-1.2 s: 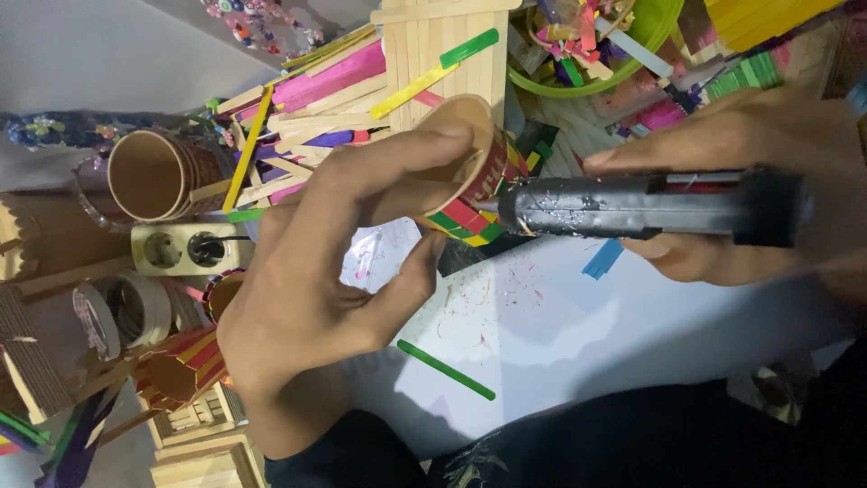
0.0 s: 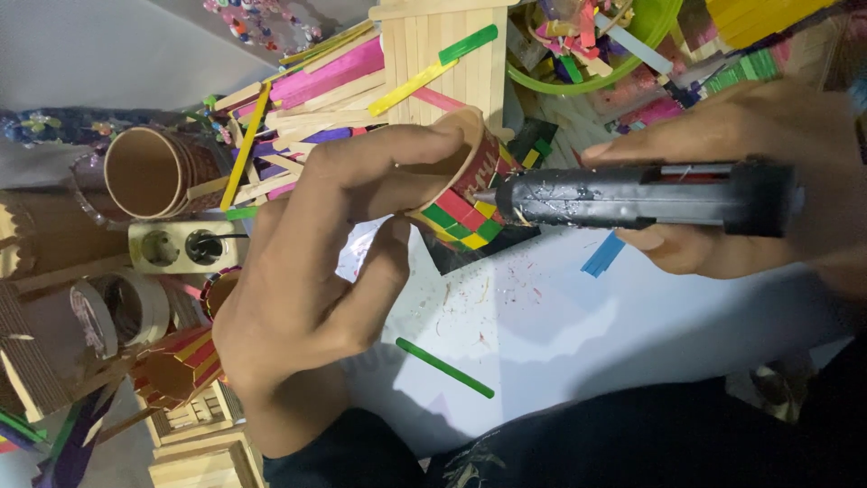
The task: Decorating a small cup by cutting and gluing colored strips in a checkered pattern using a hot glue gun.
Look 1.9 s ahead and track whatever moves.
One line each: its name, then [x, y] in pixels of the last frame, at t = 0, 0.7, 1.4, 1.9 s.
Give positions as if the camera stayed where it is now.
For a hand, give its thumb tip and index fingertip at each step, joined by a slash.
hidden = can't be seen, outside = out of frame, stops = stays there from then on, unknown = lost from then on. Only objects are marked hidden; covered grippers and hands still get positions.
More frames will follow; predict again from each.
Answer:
paper cup with checkered colored strips: [463, 179] [464, 180] [464, 163] [467, 159]
black hot glue gun: [642, 198] [642, 192] [642, 186] [642, 179]
left hand: [386, 222]/[433, 140] [415, 217]/[420, 151] [416, 209]/[428, 129] [413, 205]/[434, 125]
right hand: [655, 248]/[596, 140] [656, 245]/[593, 143] [648, 233]/[596, 141] [612, 181]/[622, 207]

